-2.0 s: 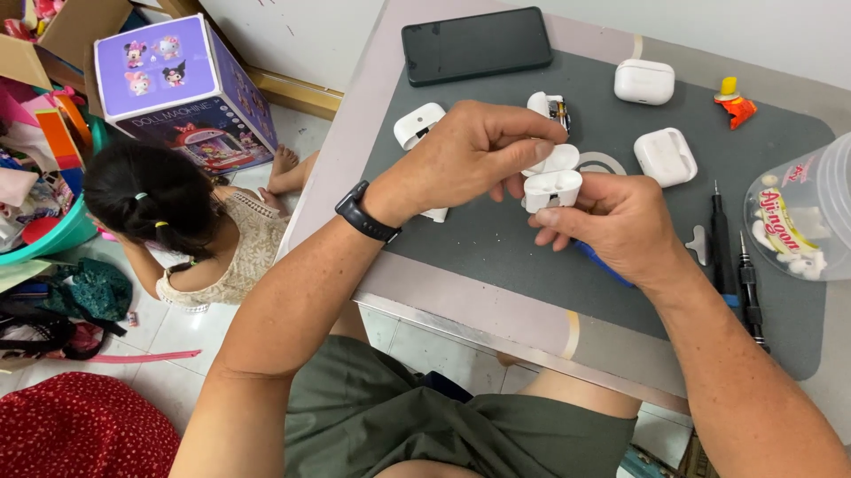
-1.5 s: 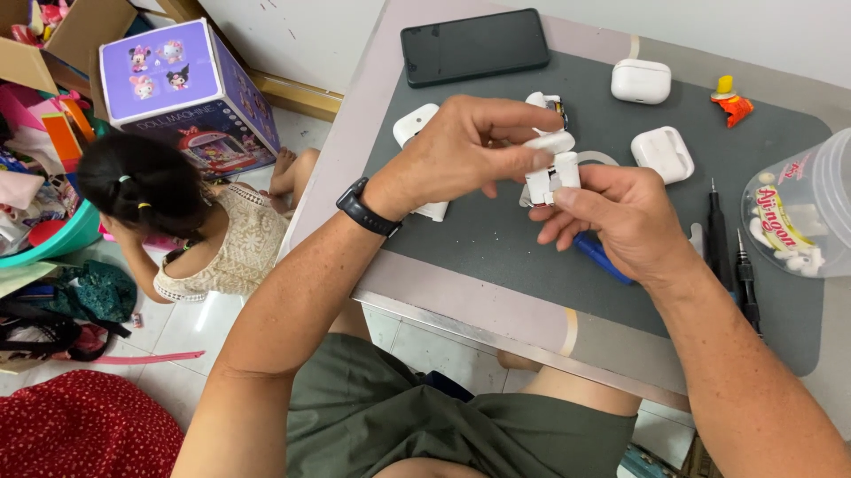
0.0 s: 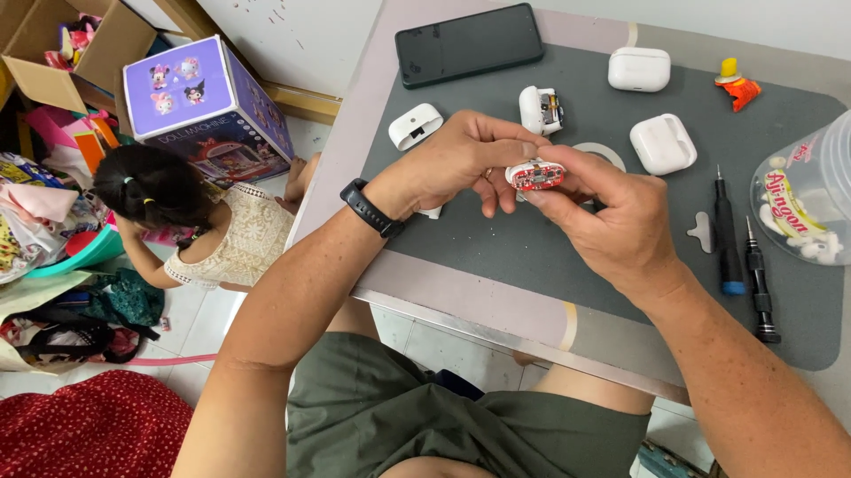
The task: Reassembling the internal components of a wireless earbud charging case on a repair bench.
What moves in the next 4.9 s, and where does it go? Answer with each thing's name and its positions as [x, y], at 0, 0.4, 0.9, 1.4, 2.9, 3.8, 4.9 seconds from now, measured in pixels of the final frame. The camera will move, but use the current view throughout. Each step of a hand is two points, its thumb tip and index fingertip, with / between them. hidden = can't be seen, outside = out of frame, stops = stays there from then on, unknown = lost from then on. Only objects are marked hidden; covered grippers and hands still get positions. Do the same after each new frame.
earbud case inner assembly with white lid and copper coil: [535, 175] [537, 174] [536, 172] [535, 176] [550, 161] [549, 153] [549, 144]
left hand: [534, 152]/[556, 150] [540, 150]/[559, 153] [526, 150]/[547, 177] [535, 145]/[535, 189] [535, 185]/[572, 161] [530, 168]/[560, 132] [528, 151]/[552, 130]
right hand: [539, 187]/[545, 145] [534, 185]/[543, 147] [549, 182]/[544, 152] [553, 174]/[546, 166] [560, 183]/[566, 146] [571, 166]/[576, 148] [574, 157]/[582, 166]

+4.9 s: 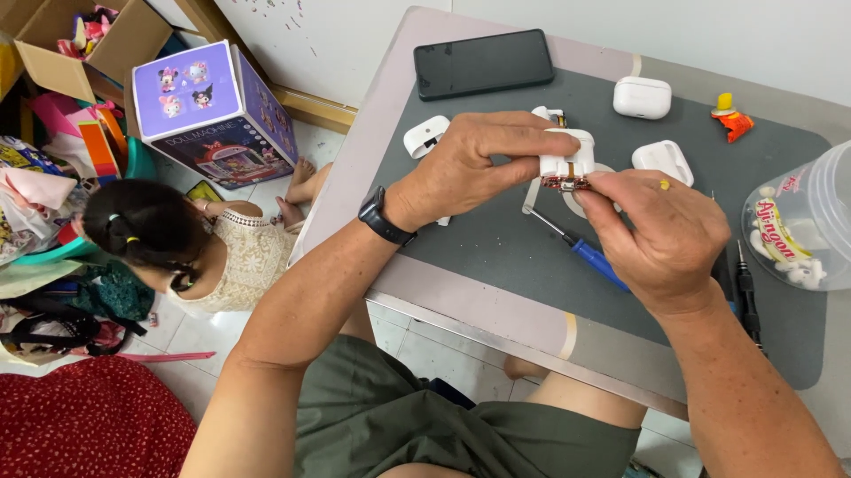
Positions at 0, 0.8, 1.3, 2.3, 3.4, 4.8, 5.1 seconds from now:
left hand: [547, 165]/[572, 146] [539, 143]/[565, 133] [544, 130]/[573, 137] [560, 154]/[568, 136] [568, 202]/[574, 190] [568, 200]/[586, 176] [569, 203]/[574, 195]
right hand: [589, 173]/[596, 182] [580, 179]/[594, 168] [581, 186]/[613, 150] [588, 184]/[611, 147] [596, 174]/[607, 155] [604, 175]/[624, 144] [591, 175]/[598, 157]

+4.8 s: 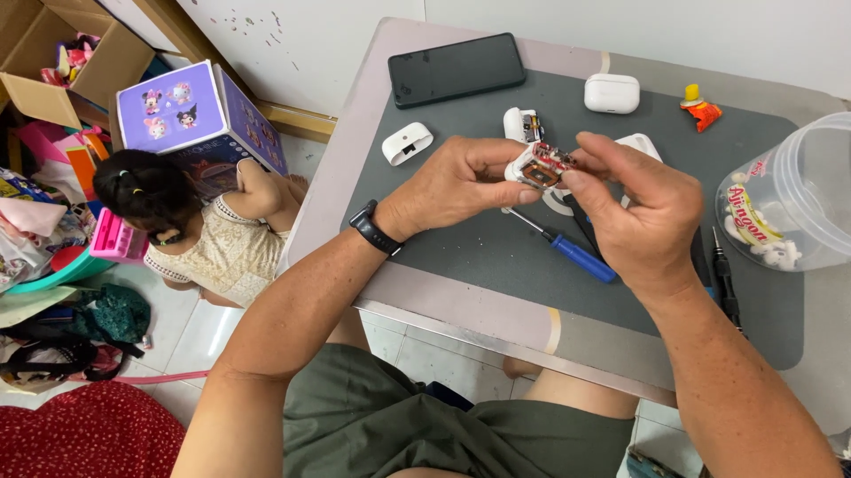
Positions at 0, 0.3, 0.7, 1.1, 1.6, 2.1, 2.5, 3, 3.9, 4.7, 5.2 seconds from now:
earbud case inner assembly with white lid and copper coil: [537, 166] [536, 171] [540, 167] [542, 157] [553, 149] [560, 147] [546, 153] [542, 165] [546, 160] stops
left hand: [536, 197]/[553, 173] [537, 201]/[543, 193] [537, 199]/[541, 196] [533, 188]/[552, 171] [526, 164]/[561, 156] [531, 159]/[562, 133] [551, 201]/[573, 144] [540, 190]/[572, 148] [528, 178]/[566, 155] [533, 167]/[564, 125] [533, 171]/[556, 125]
right hand: [572, 171]/[587, 140] [559, 172]/[563, 155] [566, 175]/[582, 136] [554, 187]/[551, 149] [548, 181]/[567, 145] [548, 171]/[572, 152] [557, 172]/[562, 168] [528, 179]/[561, 175] [546, 181]/[557, 150] [558, 172]/[575, 165] [553, 168]/[570, 166]

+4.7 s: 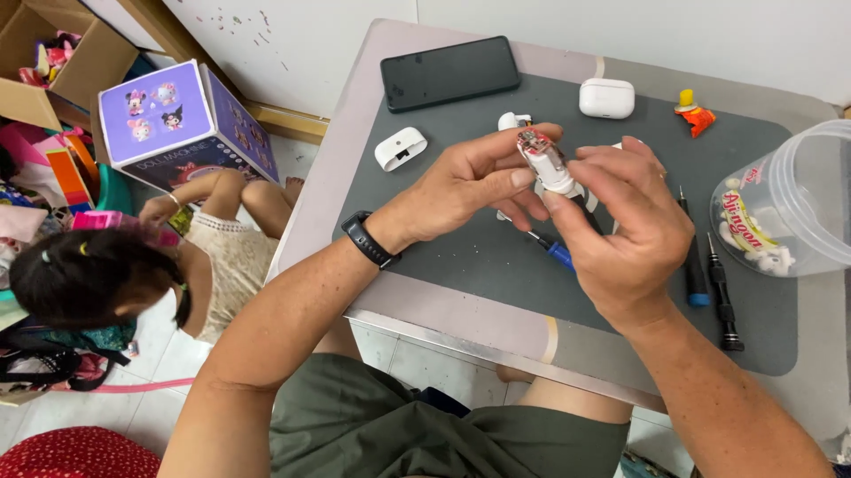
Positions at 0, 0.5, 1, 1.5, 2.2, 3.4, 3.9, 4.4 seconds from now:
earbud case inner assembly with white lid and copper coil: [547, 162] [544, 161] [542, 161] [550, 160] [550, 188] [549, 184] [554, 170] [548, 168]
left hand: [529, 174]/[560, 131] [530, 178]/[552, 131] [531, 180]/[545, 147] [540, 182]/[553, 166] [535, 195]/[554, 190] [534, 191]/[548, 181] [536, 198]/[551, 146] [540, 191]/[543, 157]
right hand: [554, 179]/[572, 172] [550, 175]/[567, 172] [551, 189]/[560, 162] [557, 183]/[569, 151] [568, 192]/[568, 171] [577, 190]/[570, 169] [586, 174]/[589, 150] [571, 180]/[576, 153]

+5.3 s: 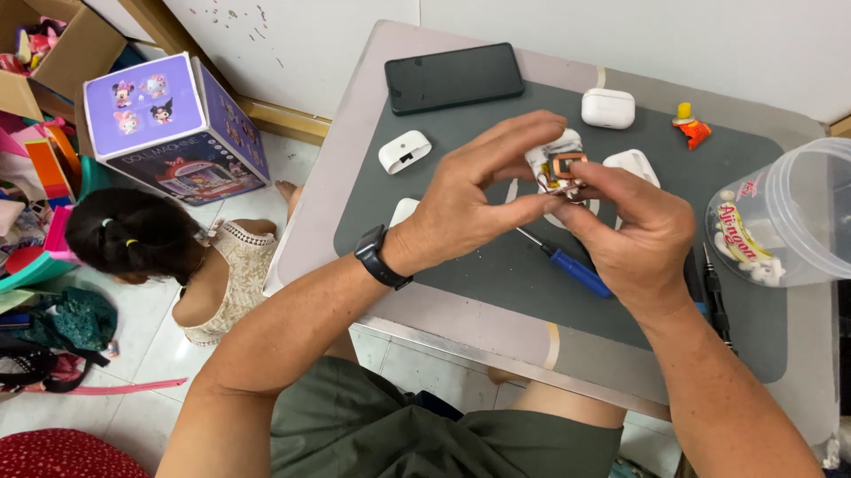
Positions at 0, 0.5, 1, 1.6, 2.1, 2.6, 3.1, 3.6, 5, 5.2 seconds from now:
earbud case inner assembly with white lid and copper coil: [557, 166] [564, 169] [573, 185] [568, 175] [567, 175] [558, 169] [545, 179] [305, 86] [397, 228] [402, 233]
white hollow earbud case outer shell: [404, 210] [404, 210] [404, 210] [404, 210] [404, 210] [404, 210] [404, 210] [404, 210] [448, 235] [448, 238]
left hand: [553, 201]/[558, 128] [549, 200]/[571, 140] [555, 217]/[579, 181] [558, 211]/[572, 186] [561, 220]/[570, 186] [557, 200]/[563, 140] [545, 188]/[551, 134] [283, 82]/[288, 73] [404, 251]/[375, 190] [409, 254]/[382, 196]
right hand: [552, 201]/[574, 167] [584, 200]/[607, 134] [585, 190]/[585, 149] [597, 183]/[591, 151] [593, 184]/[595, 151] [582, 183]/[587, 150] [562, 197]/[574, 151] [547, 204]/[551, 179] [447, 260]/[438, 199] [445, 264]/[436, 194]

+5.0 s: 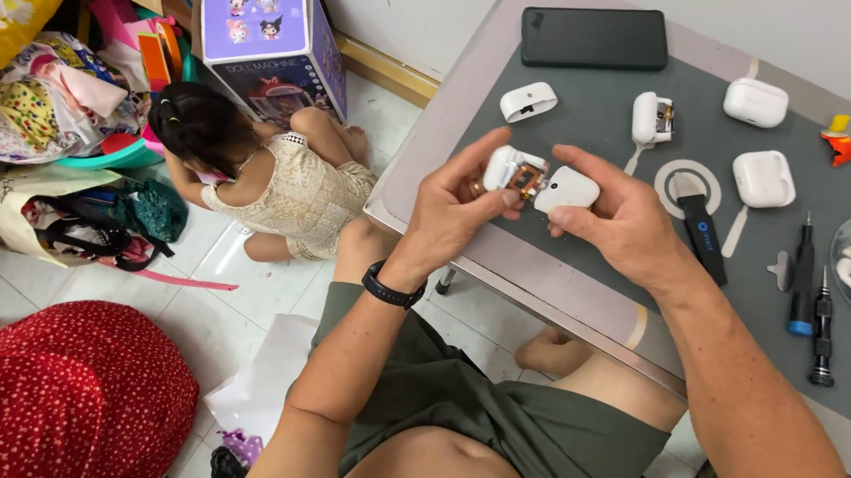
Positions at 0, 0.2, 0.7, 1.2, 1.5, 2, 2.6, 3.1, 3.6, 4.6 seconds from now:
earbud case inner assembly with white lid and copper coil: [515, 174] [518, 180] [506, 175] [513, 180] [517, 182] [501, 170] [503, 173] [488, 161] [497, 187] [511, 186]
white hollow earbud case outer shell: [566, 191] [565, 194] [563, 199] [558, 200] [557, 200] [563, 191] [556, 195] [626, 163] [659, 185] [655, 184]
left hand: [516, 198]/[504, 131] [519, 202]/[509, 138] [510, 198]/[495, 133] [517, 202]/[505, 136] [520, 207]/[509, 140] [507, 189]/[489, 129] [509, 194]/[494, 131] [494, 180]/[475, 123] [492, 195]/[500, 149] [627, 207]/[645, 197]
right hand: [555, 217]/[559, 155] [551, 221]/[559, 150] [546, 229]/[548, 169] [547, 232]/[553, 153] [545, 232]/[554, 149] [548, 218]/[555, 182] [555, 221]/[554, 169] [632, 199]/[642, 129] [660, 196]/[683, 176] [629, 205]/[661, 174]

